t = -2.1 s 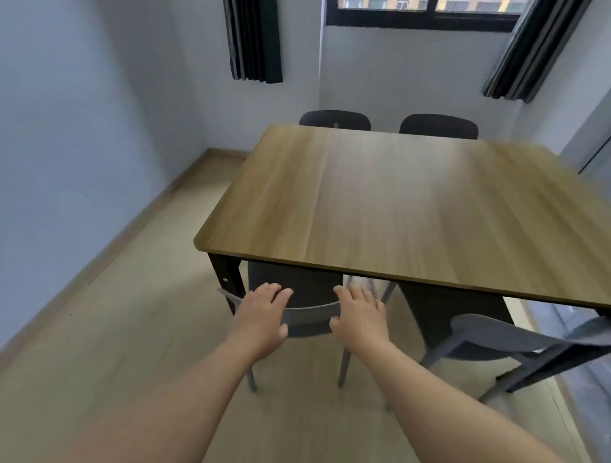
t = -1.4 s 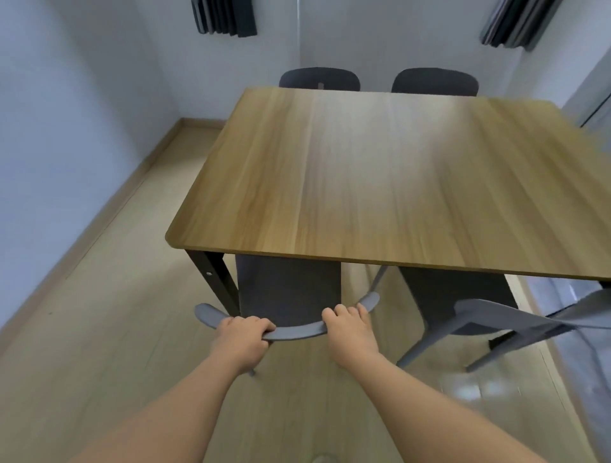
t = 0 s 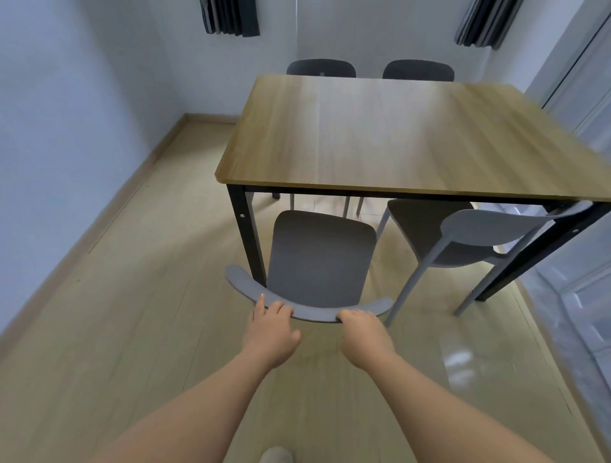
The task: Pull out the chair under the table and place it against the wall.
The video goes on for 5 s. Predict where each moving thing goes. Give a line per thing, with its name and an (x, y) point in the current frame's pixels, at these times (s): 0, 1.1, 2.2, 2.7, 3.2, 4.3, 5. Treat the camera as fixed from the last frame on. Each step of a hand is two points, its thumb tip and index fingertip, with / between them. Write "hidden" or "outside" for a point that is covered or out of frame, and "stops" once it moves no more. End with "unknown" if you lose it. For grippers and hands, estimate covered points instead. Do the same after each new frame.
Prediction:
gray plastic chair: (317, 277) (305, 299) (244, 357) (248, 360) (145, 392) outside outside
left hand: (295, 325)/(292, 306) (260, 348)/(247, 348) (141, 413)/(147, 405) (149, 394)/(153, 385) (26, 403)/(30, 399) outside outside
right hand: (356, 325)/(340, 317) (321, 361)/(311, 364) (213, 442)/(212, 443) (230, 430)/(227, 431) (88, 435)/(97, 433) outside outside

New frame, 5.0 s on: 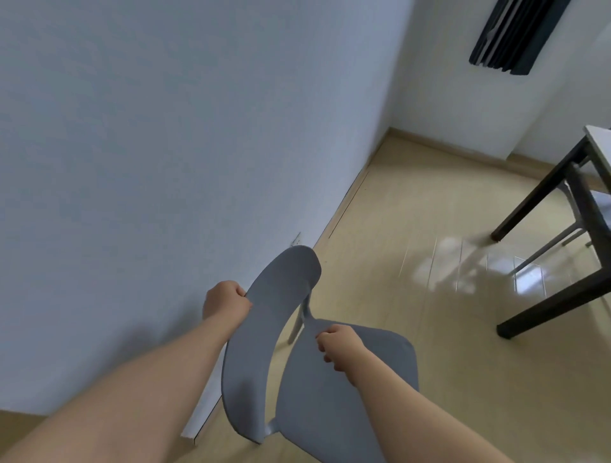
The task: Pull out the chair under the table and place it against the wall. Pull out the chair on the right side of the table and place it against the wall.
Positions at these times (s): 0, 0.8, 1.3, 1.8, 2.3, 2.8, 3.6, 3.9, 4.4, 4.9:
gray plastic chair: (310, 377) (270, 343) (258, 353) (297, 347) stops
left hand: (243, 305)/(242, 303) (205, 263)/(211, 255) (185, 280)/(193, 276) (285, 296)/(282, 300) (467, 317)/(459, 309) outside outside outside outside outside
right hand: (326, 339)/(315, 342) (308, 316)/(300, 320) (286, 322)/(278, 328) (324, 318)/(316, 322) (517, 352)/(496, 345) outside outside outside outside outside

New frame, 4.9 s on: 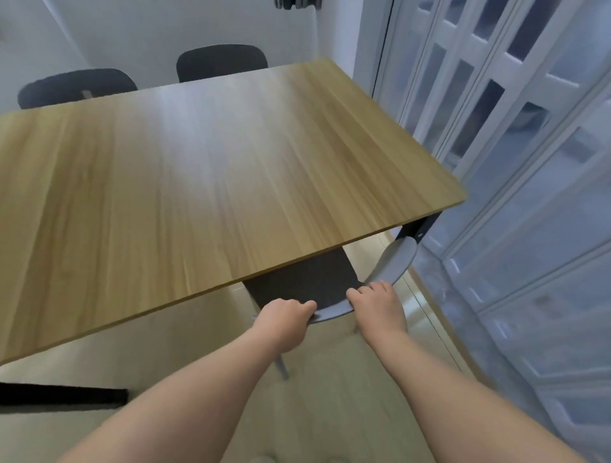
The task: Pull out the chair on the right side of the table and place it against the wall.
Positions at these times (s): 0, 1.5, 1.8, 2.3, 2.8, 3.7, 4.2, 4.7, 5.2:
gray plastic chair: (325, 286) outside outside outside outside outside outside outside outside
left hand: (301, 316)/(305, 311) outside outside outside outside outside outside outside outside
right hand: (358, 311)/(352, 297) outside outside outside outside outside outside outside outside

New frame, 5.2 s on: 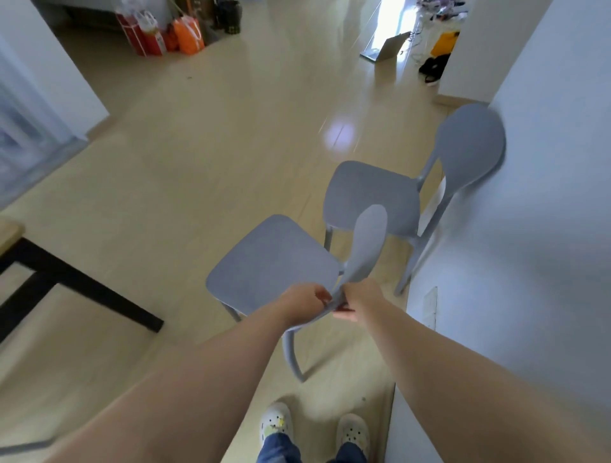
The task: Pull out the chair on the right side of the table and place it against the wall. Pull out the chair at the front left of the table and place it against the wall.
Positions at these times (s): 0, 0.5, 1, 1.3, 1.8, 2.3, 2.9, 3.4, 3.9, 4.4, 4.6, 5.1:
gray plastic chair: (301, 272) (320, 281) (361, 338) (364, 342) (350, 281) stops
left hand: (319, 299)/(328, 295) (352, 299)/(360, 292) (401, 315)/(405, 309) (396, 309)/(399, 306) (330, 297)/(337, 295) (176, 334)/(189, 326) outside unknown
right hand: (338, 296)/(340, 285) (404, 292)/(398, 286) (505, 322)/(502, 330) (513, 329)/(526, 330) (375, 315)/(380, 318) (216, 323)/(222, 328) outside outside unknown

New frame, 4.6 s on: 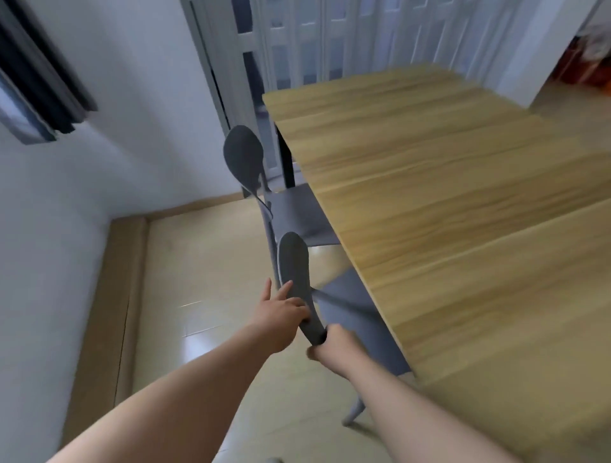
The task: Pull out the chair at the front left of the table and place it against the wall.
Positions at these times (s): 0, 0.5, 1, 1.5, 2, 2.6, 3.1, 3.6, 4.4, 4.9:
gray plastic chair with white sticker: (334, 305) (331, 321) (298, 345) (274, 420) (268, 427) (259, 427) (257, 451) outside outside outside
left hand: (285, 312)/(308, 308) (270, 322)/(285, 323) (238, 408)/(245, 404) outside outside outside outside outside outside outside
right hand: (311, 351)/(318, 346) (290, 360)/(290, 356) (285, 435)/(279, 430) outside outside outside outside outside outside unknown

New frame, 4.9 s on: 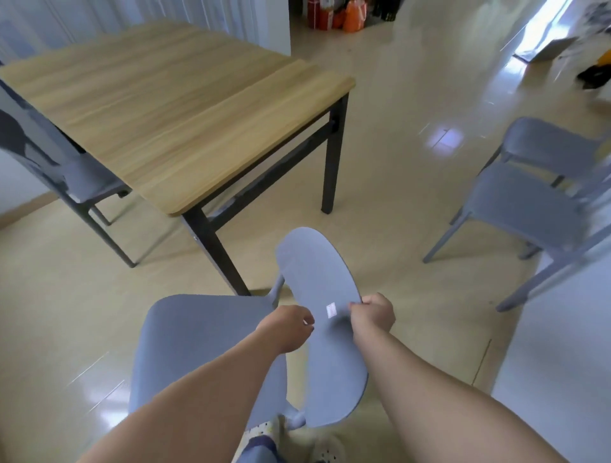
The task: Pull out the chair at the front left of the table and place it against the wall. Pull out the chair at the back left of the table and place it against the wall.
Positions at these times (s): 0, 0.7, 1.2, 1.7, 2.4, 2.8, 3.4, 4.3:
gray plastic chair with white sticker: (253, 348) (375, 270) (467, 249) (559, 261) (595, 295) (557, 306) (561, 303) (461, 266)
left hand: (311, 318)/(313, 316) (398, 239)/(397, 247) (476, 230)/(468, 240) (559, 246)/(556, 254) (602, 275)/(591, 278) (592, 288)/(581, 290) (537, 284)/(533, 291) (230, 244)/(232, 234)
right hand: (357, 309)/(360, 308) (461, 260)/(468, 260) (556, 254)/(555, 254) outside outside outside outside (281, 246)/(279, 246)

